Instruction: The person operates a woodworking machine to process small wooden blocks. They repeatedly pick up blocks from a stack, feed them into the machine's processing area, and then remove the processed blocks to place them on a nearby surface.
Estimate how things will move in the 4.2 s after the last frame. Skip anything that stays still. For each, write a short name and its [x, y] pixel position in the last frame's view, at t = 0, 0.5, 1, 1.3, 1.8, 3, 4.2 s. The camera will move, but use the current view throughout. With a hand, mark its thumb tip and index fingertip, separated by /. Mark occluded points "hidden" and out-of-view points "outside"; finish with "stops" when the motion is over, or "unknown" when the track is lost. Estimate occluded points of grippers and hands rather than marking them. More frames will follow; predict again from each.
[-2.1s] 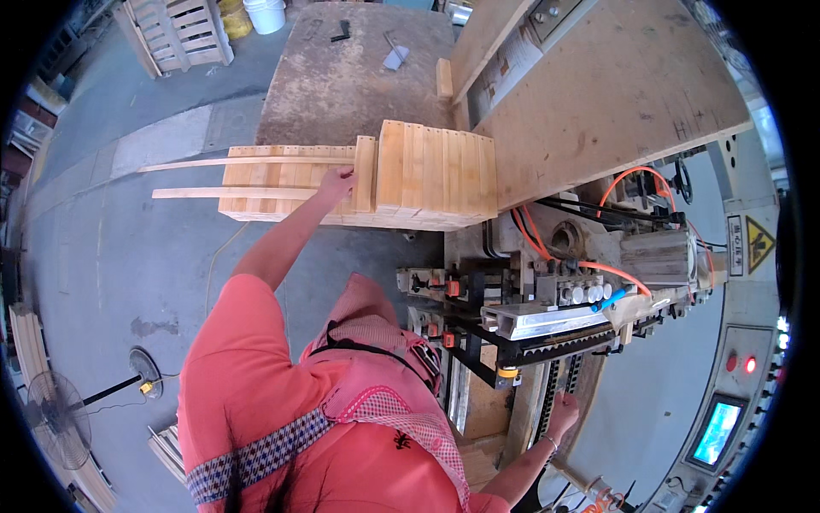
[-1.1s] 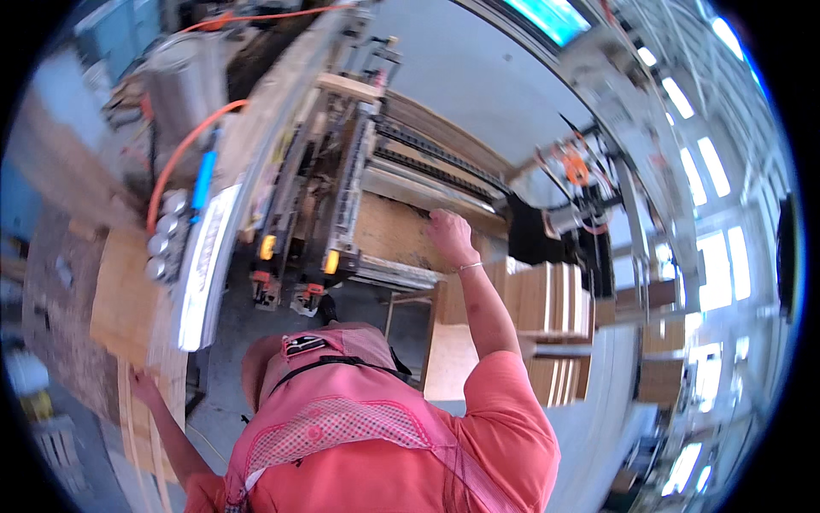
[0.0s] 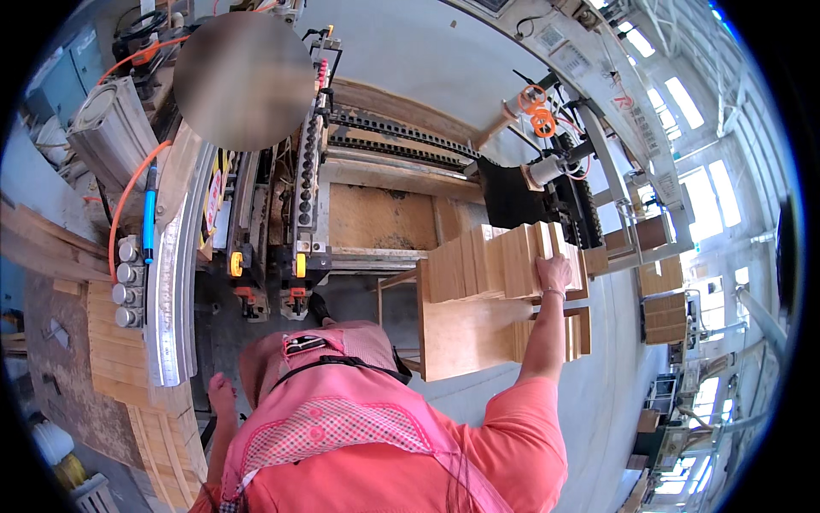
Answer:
small wooden block: [287, 83] [287, 83] [287, 83] [279, 82] [308, 111] [297, 200] [297, 201]
small wooden block: [545, 249] [446, 160] [282, 90] [273, 91] [300, 126] [273, 95] [275, 93]
left hand: [227, 380]/[221, 371] [232, 351]/[225, 344] [275, 288]/[269, 281] [285, 283]/[277, 277] [316, 183]/[302, 173] [307, 216]/[299, 204] [309, 213]/[301, 200]
right hand: [543, 259]/[555, 261] [455, 183]/[467, 166] [301, 98]/[308, 87] [289, 100]/[291, 90] [330, 136]/[325, 123] [287, 104]/[296, 93] [281, 102]/[291, 92]

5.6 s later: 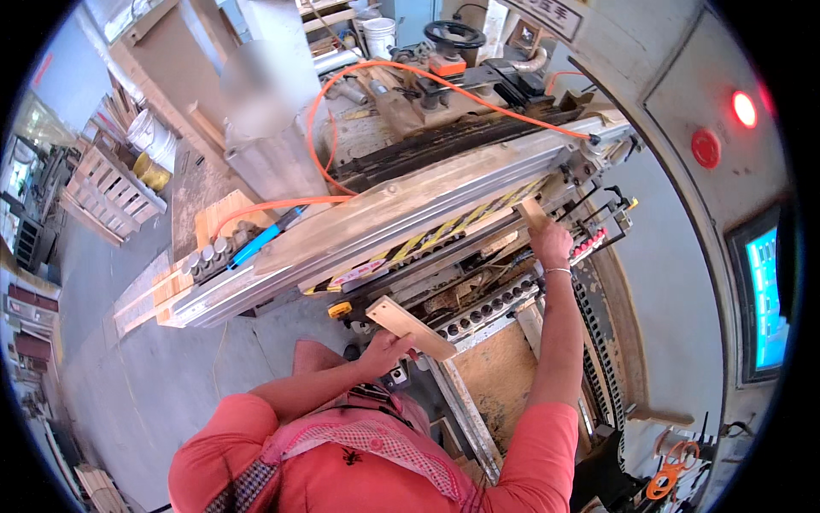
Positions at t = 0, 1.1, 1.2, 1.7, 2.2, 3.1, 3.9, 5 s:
small wooden block: [410, 328] [217, 260] [219, 257] [207, 266] hidden hidden hidden hidden
left hand: [413, 337]/[419, 338] [214, 255]/[217, 256] [215, 256]/[219, 256] [202, 273]/[200, 269] [400, 350]/[401, 334] [399, 353]/[399, 340] [397, 354]/[399, 340] [404, 341]/[418, 323]
right hand: [532, 230]/[544, 226] [550, 228]/[563, 227] [554, 231]/[565, 230] [538, 233]/[554, 229] [533, 230]/[545, 229] [529, 236]/[537, 232] [529, 235]/[532, 232] [495, 457]/[509, 455]

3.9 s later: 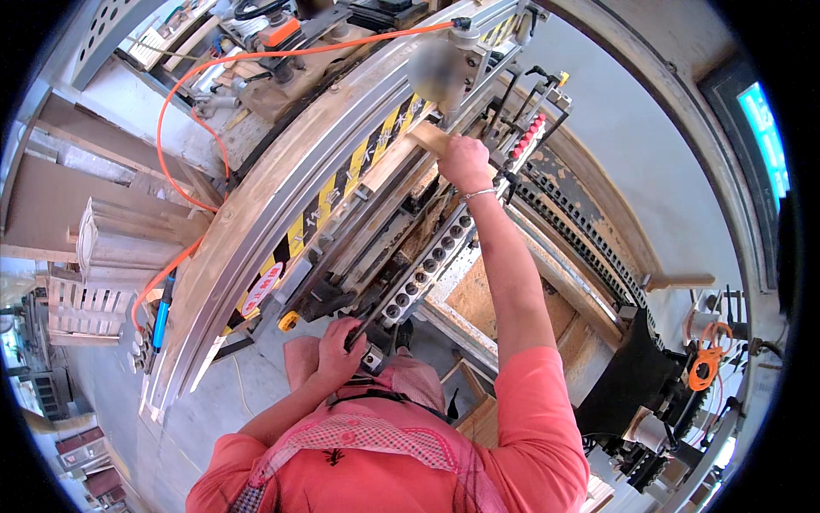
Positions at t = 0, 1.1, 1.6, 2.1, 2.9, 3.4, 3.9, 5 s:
small wooden block: [436, 141] [456, 151] [456, 151] [456, 151] [456, 151] [440, 147] [437, 215] [374, 309]
small wooden block: hidden outside [568, 512] outside [477, 253] [442, 141] [440, 207] [443, 144]
left hand: [363, 338]/[358, 324] [366, 321]/[370, 298] [367, 313]/[372, 292] [368, 315]/[372, 291] [363, 330]/[366, 310] [361, 339]/[362, 319] [393, 322]/[385, 289] [392, 314]/[391, 294]
right hand: [450, 156]/[454, 152] [505, 406]/[519, 401] [564, 509]/outside outside [489, 269]/[512, 258] [457, 162]/[472, 152] [473, 242]/[478, 215] [453, 169]/[472, 158]

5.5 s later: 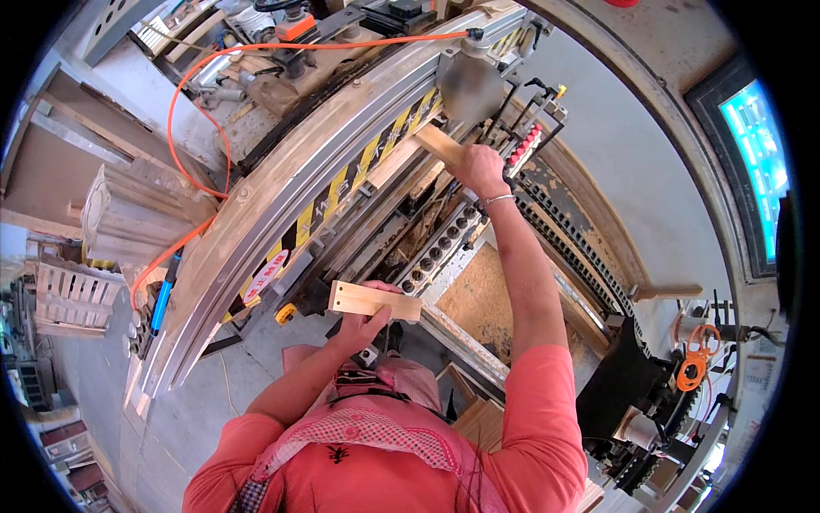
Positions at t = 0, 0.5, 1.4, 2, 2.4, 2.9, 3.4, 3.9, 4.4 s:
left hand: [388, 308]/[390, 291] [390, 310]/[391, 291] [388, 311]/[388, 290] [386, 310]/[387, 290] [393, 301]/[399, 289] [405, 307]/[408, 299] [399, 307]/[401, 297] stops

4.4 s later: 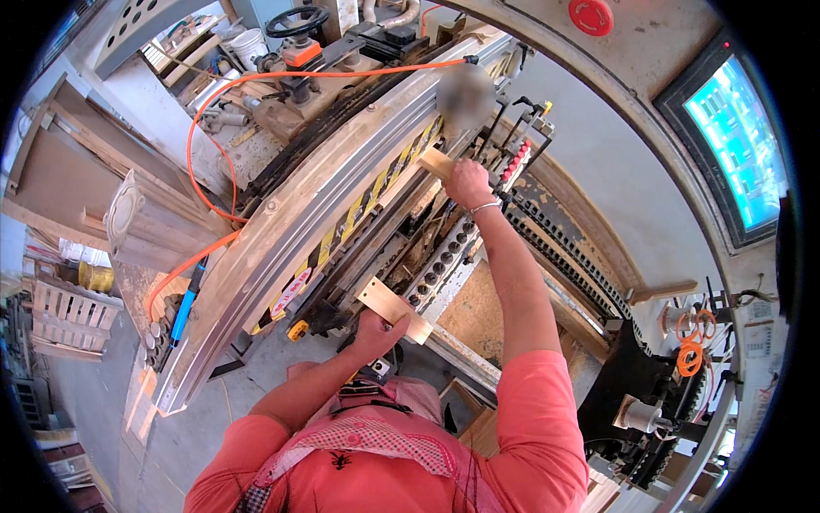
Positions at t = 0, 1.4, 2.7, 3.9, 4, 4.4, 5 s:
small wooden block: [395, 310] [394, 311] [168, 354] [182, 345] [182, 345] hidden hidden
small wooden block: [439, 165] [445, 159] [447, 173] [459, 175] stops
left hand: [405, 319]/[407, 311] [407, 321]/[408, 311] [170, 356]/[170, 350] [188, 351]/[187, 346] [203, 371]/[204, 367] [286, 363]/[290, 362] [373, 350]/[378, 350]
right hand: [446, 183]/[457, 175] [456, 174]/[463, 170] [461, 205]/[468, 186] [467, 316]/[474, 303] [469, 315]/[476, 302] [468, 300]/[476, 288] [567, 489]/[577, 496]

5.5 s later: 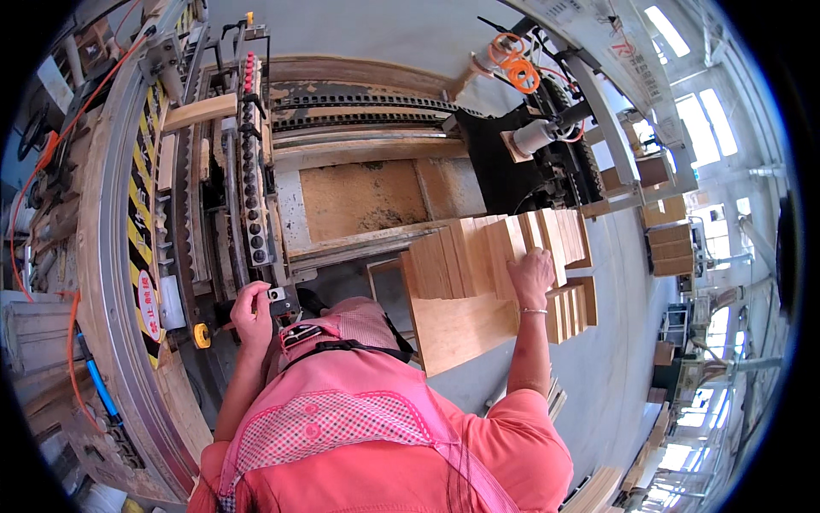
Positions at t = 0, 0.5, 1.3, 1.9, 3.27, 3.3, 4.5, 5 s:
small wooden block: [201, 112] [201, 112] [204, 146] [228, 250] [230, 249] [230, 248] [225, 246] [232, 247]
small wooden block: [514, 246] [287, 130] [210, 138] [198, 115] [187, 120] [186, 120] [192, 117] [198, 114]
left hand: [261, 292]/[263, 288] [262, 290]/[265, 285] [247, 228]/[234, 218] [249, 251]/[241, 242] [248, 253]/[235, 242] [249, 254]/[235, 243] [236, 247]/[239, 236] [253, 240]/[231, 229]
right hand: [514, 263]/[533, 257] [311, 143]/[314, 121] [244, 142]/[238, 126] [219, 121]/[220, 105] [199, 128]/[206, 113] [199, 127]/[206, 112] [204, 124]/[207, 108] [213, 115]/[212, 106]

